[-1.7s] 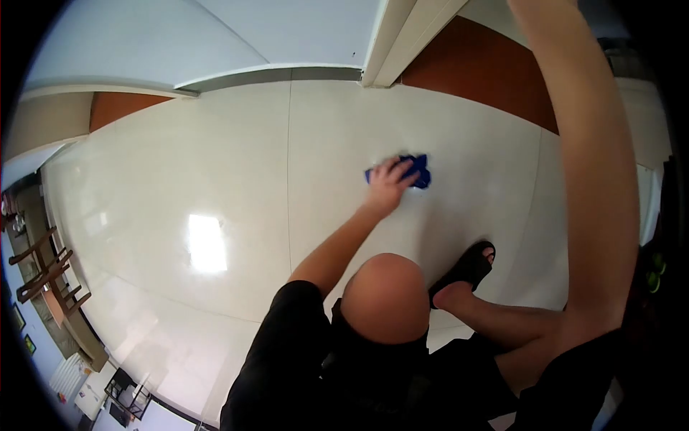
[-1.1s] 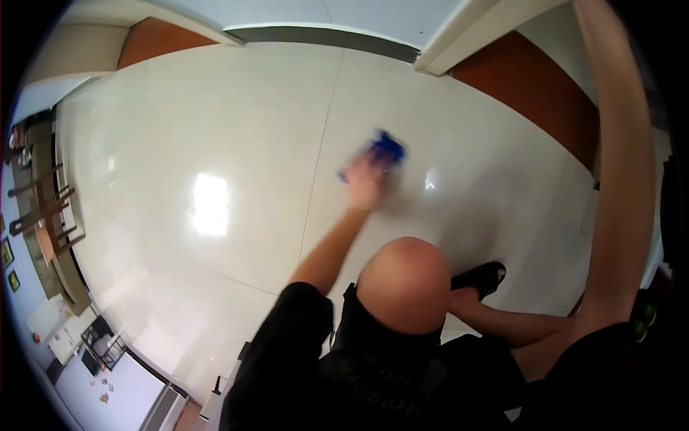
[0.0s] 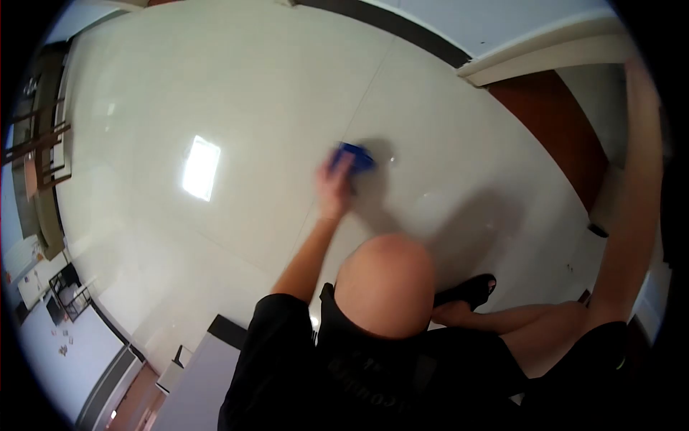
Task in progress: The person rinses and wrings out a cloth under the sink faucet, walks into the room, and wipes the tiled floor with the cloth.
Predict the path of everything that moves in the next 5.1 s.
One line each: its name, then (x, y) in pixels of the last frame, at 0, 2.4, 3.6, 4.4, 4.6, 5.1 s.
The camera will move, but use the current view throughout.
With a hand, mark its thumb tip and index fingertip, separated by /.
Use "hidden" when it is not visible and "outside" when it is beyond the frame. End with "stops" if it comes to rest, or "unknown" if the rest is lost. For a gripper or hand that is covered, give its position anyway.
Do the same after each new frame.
blue cloth: (350, 162) hidden (516, 226) (496, 283) (517, 224) (526, 258)

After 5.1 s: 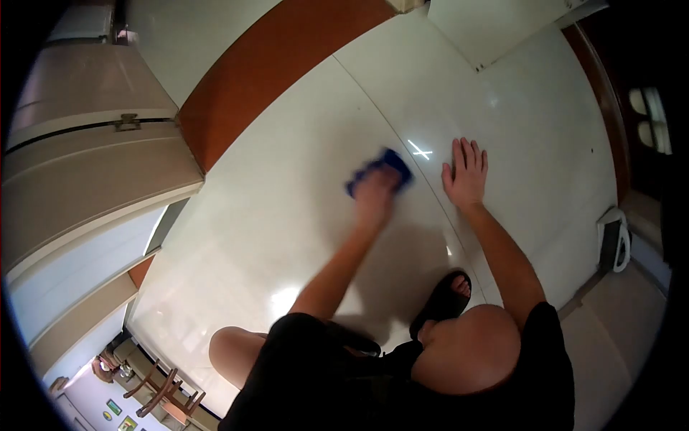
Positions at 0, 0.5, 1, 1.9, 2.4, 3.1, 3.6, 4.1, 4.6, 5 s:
blue cloth: (383, 173) (257, 137) (370, 160) (286, 135) (401, 174) (236, 234) (254, 177) (385, 190) (356, 169) (297, 155)
left hand: (380, 187)/(388, 172) (270, 146)/(256, 126) (358, 172)/(368, 153) (299, 150)/(285, 136) (398, 189)/(398, 165) (245, 231)/(233, 244) (271, 185)/(253, 183) (374, 205)/(373, 184) (370, 193)/(365, 172) (318, 172)/(301, 155)

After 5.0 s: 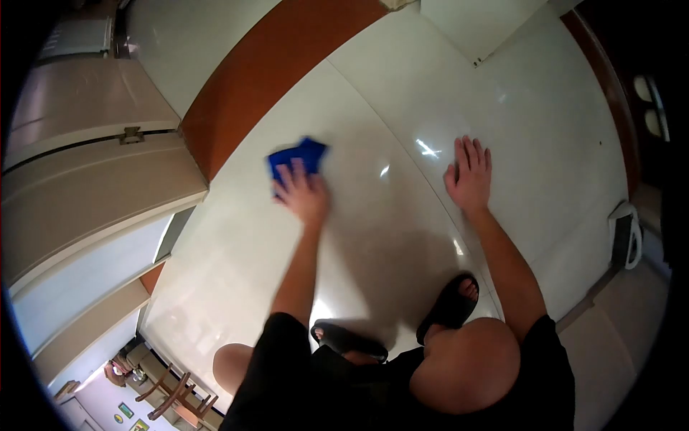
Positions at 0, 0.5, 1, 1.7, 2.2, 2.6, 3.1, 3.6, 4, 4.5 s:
blue cloth: (296, 162) (323, 78) (309, 110) (434, 237) (239, 189) (438, 190) (281, 144) (289, 158) (327, 197) (264, 239)
left hand: (317, 178)/(300, 161) (345, 92)/(334, 75) (320, 137)/(314, 118) (427, 252)/(442, 239) (256, 194)/(246, 182) (427, 209)/(440, 196) (292, 164)/(284, 146) (290, 180)/(287, 165) (327, 218)/(323, 203) (279, 255)/(264, 242)

